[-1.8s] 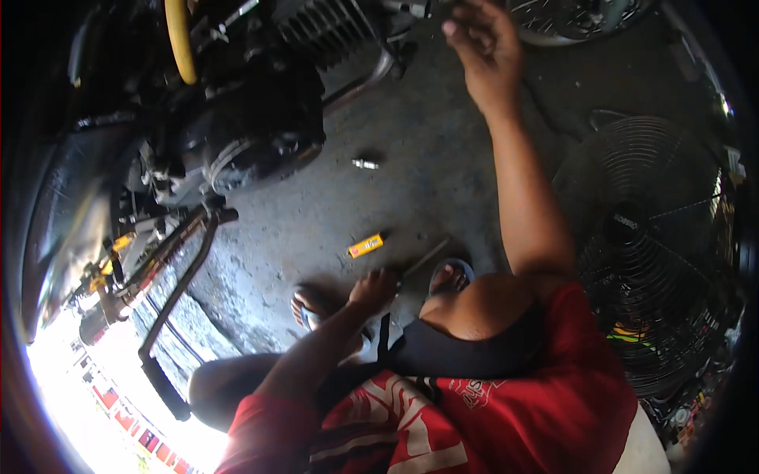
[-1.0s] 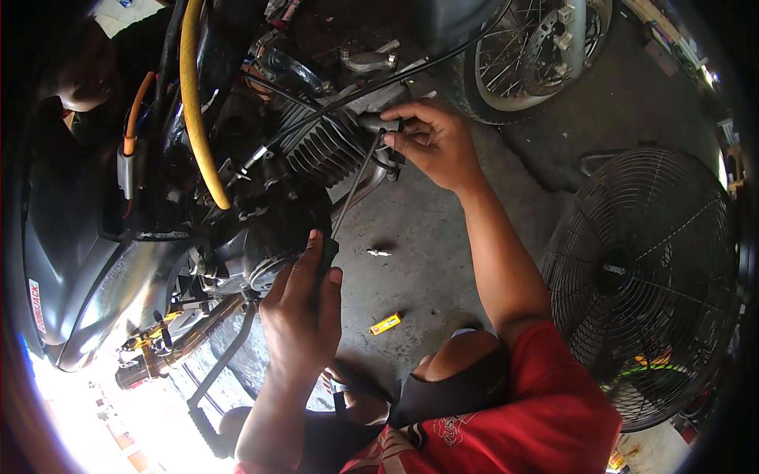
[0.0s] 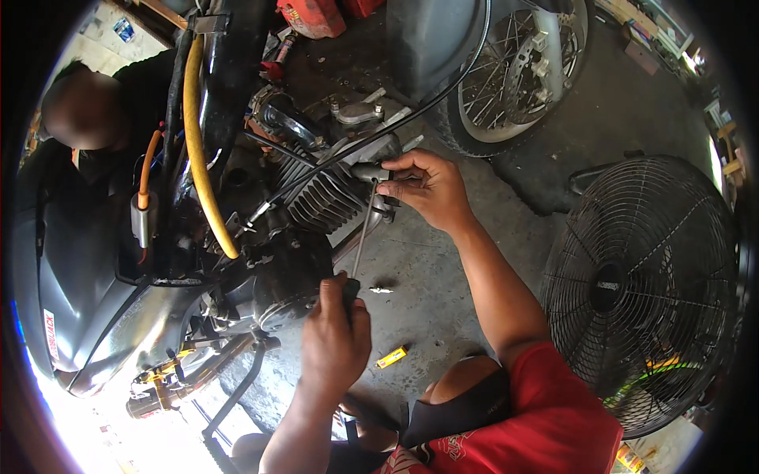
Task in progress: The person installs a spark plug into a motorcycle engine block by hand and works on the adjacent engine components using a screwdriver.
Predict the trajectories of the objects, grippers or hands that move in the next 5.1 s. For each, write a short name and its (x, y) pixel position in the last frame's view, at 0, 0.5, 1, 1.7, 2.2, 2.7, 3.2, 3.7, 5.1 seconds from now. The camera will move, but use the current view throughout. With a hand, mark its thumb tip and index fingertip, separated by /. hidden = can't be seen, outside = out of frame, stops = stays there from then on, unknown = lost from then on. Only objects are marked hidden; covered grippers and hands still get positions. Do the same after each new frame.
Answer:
green-handled screwdriver: (358, 258) (360, 255) (381, 234) (422, 340) stops
left hand: (357, 303)/(345, 276) (364, 293)/(351, 275) (399, 265)/(381, 250) (427, 332)/(418, 314) (425, 325)/(420, 308) (425, 325)/(422, 312) (279, 272)/(271, 268) (301, 261)/(289, 257) (303, 260)/(291, 257)
right hand: (384, 188)/(386, 170) (383, 191)/(385, 170) (389, 185)/(387, 169) (378, 173)/(385, 164) (386, 172)/(395, 163) (382, 185)/(391, 171) (383, 176)/(390, 162) stops

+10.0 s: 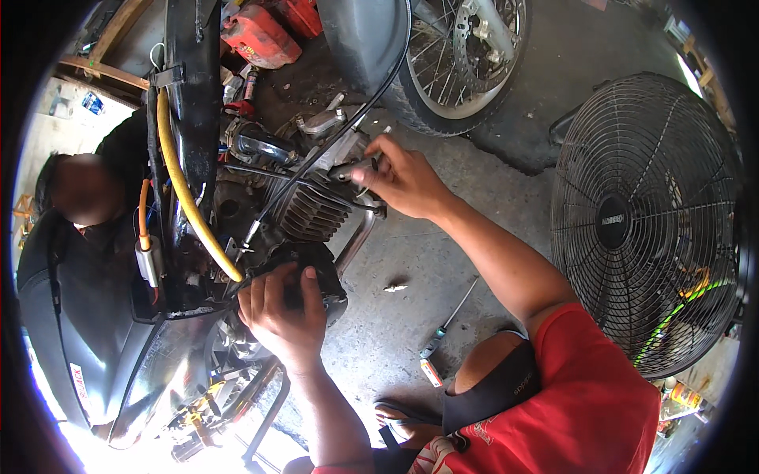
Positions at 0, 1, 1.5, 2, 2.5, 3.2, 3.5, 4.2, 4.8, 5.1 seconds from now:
tubular spark plug socket: (346, 172) (349, 171) (351, 170) (350, 172) (350, 171) (381, 183) (383, 213) (212, 447) (225, 472) outside
spark plug: hidden hidden hidden hidden hidden (359, 177) (379, 209) (217, 448) (226, 469) outside
left hand: (304, 271)/(292, 270) (307, 269)/(292, 269) (306, 269)/(293, 270) (308, 269)/(294, 269) (309, 269)/(295, 268) (308, 267)/(296, 270) (337, 280)/(301, 261) outside/(162, 450) outside/(176, 470) outside
right hand: (365, 181)/(367, 165) (363, 177)/(369, 162) (359, 172)/(367, 162) (365, 178)/(372, 162) (372, 181)/(374, 173) (402, 189)/(411, 184) (408, 219)/(414, 203) (266, 456)/(212, 415) outside/(222, 442) outside

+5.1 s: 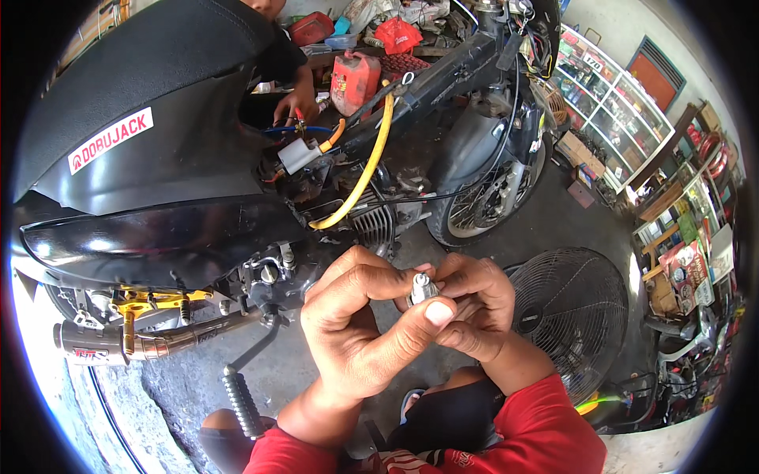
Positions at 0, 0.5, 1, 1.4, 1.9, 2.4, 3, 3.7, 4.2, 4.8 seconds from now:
tubular spark plug socket: (427, 296) (433, 288) (436, 288) hidden hidden hidden hidden (478, 272) (477, 278) (479, 281)
spark plug: (422, 287) (435, 302) (443, 313) (442, 294) (469, 267) (440, 271) (448, 268) (468, 283) (459, 279) (466, 283)
left hand: (444, 299)/(427, 289) (462, 294)/(431, 287) (462, 302)/(437, 302) (461, 297)/(430, 286) (478, 279)/(457, 253) (447, 283)/(422, 257) (461, 299)/(443, 269) (470, 289)/(461, 261) (464, 287)/(461, 255) (475, 291)/(473, 259)
right hand: (440, 341)/(438, 290) (458, 312)/(423, 262) (469, 315)/(422, 270) (433, 306)/(430, 261) (469, 287)/(454, 227) (443, 290)/(418, 236) (449, 285)/(428, 233) (463, 288)/(467, 240) (457, 284)/(470, 254) (456, 282)/(474, 261)

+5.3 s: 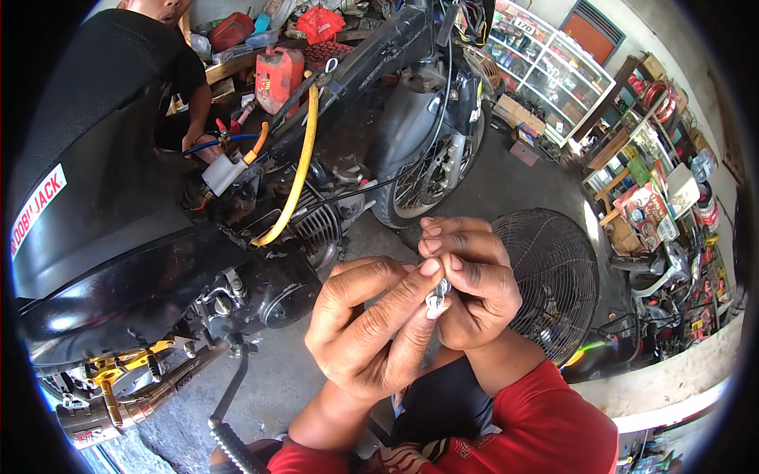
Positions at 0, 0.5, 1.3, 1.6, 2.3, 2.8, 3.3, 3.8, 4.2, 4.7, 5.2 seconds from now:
tubular spark plug socket: hidden hidden hidden (422, 267) (378, 263) (354, 261) (402, 273) (361, 340) (362, 350) stops
spark plug: (438, 295) (440, 294) (406, 255) (399, 250) (414, 254) (335, 224) (418, 228) (373, 244) (342, 216) stops
left hand: (445, 298)/(438, 273) (445, 298)/(438, 274) (416, 261)/(406, 243) (405, 255)/(397, 241) (422, 263)/(422, 243) (336, 228)/(356, 217) (404, 244)/(387, 230) (365, 337)/(363, 330) (356, 316)/(360, 301) (377, 393)/(381, 367) (360, 418)/(361, 389)
right hand: (422, 278)/(438, 261) (420, 285)/(435, 262) (401, 268)/(397, 232) (392, 280)/(451, 211) (426, 255)/(437, 179) (453, 211)/(446, 225) (441, 211)/(418, 210) (373, 240)/(372, 237) (349, 219)/(345, 215) (341, 221)/(339, 215) (343, 218)/(345, 214)

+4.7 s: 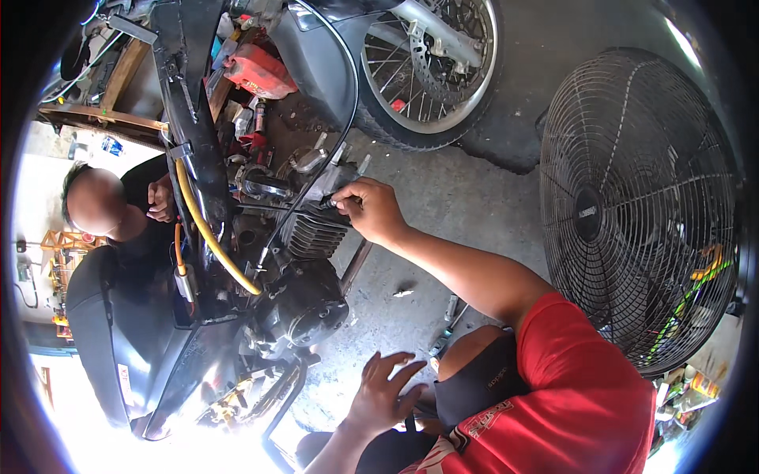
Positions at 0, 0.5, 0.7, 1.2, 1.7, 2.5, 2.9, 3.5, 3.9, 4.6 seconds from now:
spark plug: (336, 203) (336, 202) (336, 197) (353, 193) (355, 183) (347, 193) (345, 195) (346, 192) (350, 190) (344, 193)
left hand: (424, 390)/(425, 364) (413, 412)/(413, 383) (412, 416)/(413, 387) (411, 428)/(413, 397) (415, 440)/(420, 408) (386, 432)/(378, 411) (378, 436)/(369, 418) (376, 446)/(365, 431) (379, 448)/(372, 435) (383, 452)/(380, 434)
right hand: (345, 203)/(337, 200) (344, 200)/(341, 196) (341, 192)/(344, 187) (355, 193)/(364, 192) (353, 177)/(374, 191) (345, 192)/(357, 189) (344, 196)/(357, 191) (347, 193)/(362, 193) (347, 181)/(373, 194) (342, 188)/(367, 187)

